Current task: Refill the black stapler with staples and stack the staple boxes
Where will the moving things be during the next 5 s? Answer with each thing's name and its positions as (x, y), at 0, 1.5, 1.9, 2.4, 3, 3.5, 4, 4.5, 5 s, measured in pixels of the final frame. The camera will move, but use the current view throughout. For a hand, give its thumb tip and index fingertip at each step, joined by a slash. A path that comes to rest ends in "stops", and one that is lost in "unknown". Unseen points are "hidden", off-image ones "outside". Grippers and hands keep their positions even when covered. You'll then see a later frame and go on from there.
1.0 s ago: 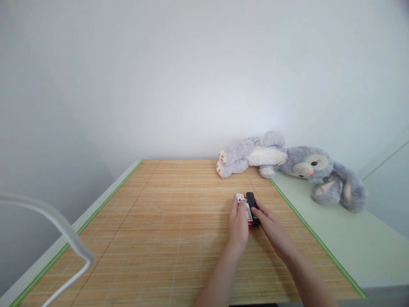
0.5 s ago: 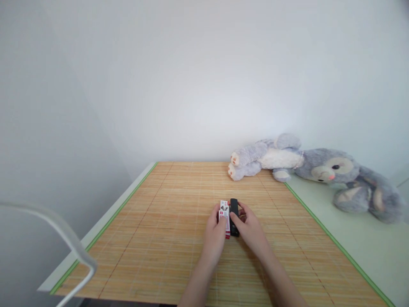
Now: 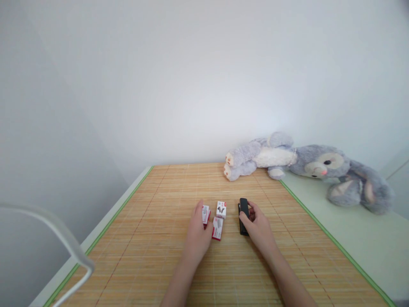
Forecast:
black stapler: (243, 216) (244, 218) (244, 216) (231, 223) (224, 219) (234, 216) stops
larger red and white staple box: (217, 228) (217, 228) (224, 224) (220, 245) (218, 246) (217, 243) (224, 244) (231, 242) (226, 244)
small red and white staple box: (205, 213) (197, 204) stops
left hand: (209, 222)/(204, 202) (202, 228)/(204, 218) (223, 227)/(222, 211) (222, 249)/(223, 231) (221, 245)/(218, 225) (221, 256)/(216, 229) (226, 254)/(230, 239) (217, 258)/(214, 231) (222, 258)/(215, 228)
right hand: (242, 212)/(246, 202) (243, 213)/(246, 203) (241, 214)/(245, 203) (227, 224)/(227, 218) (232, 203)/(231, 198) (267, 210)/(263, 211) (228, 237)/(237, 250) (239, 229)/(248, 247) (236, 223)/(240, 234)

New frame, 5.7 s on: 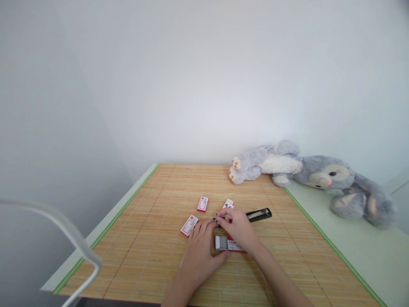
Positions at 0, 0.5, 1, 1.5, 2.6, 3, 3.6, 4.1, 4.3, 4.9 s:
black stapler: (247, 217) (247, 217) (247, 217) (247, 217) (227, 218) (233, 220) (246, 221) (247, 213) (249, 214) (254, 217)
larger red and white staple box: (229, 244) (223, 242) (230, 243) (227, 242) (227, 241) (217, 244) (208, 223) (199, 228) (200, 230) (201, 231)
small red and white staple box: (203, 204) (203, 204) (203, 204) (203, 204) (203, 204) (203, 204) (204, 202) (195, 208) stops
small white box with black picture: (228, 206) (228, 206) (228, 206) (228, 206) (228, 206) (228, 206) (228, 206) (228, 206) (227, 208) (204, 213)
left hand: (224, 254)/(221, 226) (217, 252)/(222, 243) (217, 251)/(222, 240) (220, 252)/(225, 237) (232, 248)/(226, 229) (217, 246)/(213, 241) (213, 226)/(209, 202) (204, 229)/(200, 210) (204, 231)/(201, 211) (205, 230)/(204, 209)
right hand: (219, 218)/(219, 219) (227, 243)/(226, 249) (237, 244)/(235, 235) (236, 254)/(233, 244) (226, 222)/(225, 217) (232, 224)/(232, 219) (246, 225)/(246, 219) (241, 213)/(239, 197) (233, 213)/(226, 206) (215, 217)/(207, 201)

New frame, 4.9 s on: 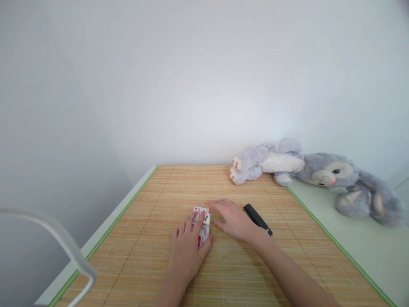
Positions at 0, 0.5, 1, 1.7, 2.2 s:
black stapler: (258, 219) (246, 224) (201, 228) (177, 221) (175, 220)
larger red and white staple box: (203, 235) (203, 238) (193, 237) (169, 231) (167, 229)
small red and white staple box: (196, 213) (195, 213) (185, 213) (165, 209) (164, 207)
small white box with black picture: (205, 217) (204, 218) (193, 217) (171, 212) (169, 210)
left hand: (207, 234)/(205, 212) (205, 231)/(205, 213) (191, 228)/(192, 213) (168, 223)/(170, 208) (166, 220)/(169, 207)
right hand: (217, 220)/(208, 204) (244, 223)/(247, 228) (204, 252)/(207, 238) (179, 241)/(181, 225) (175, 239)/(179, 221)

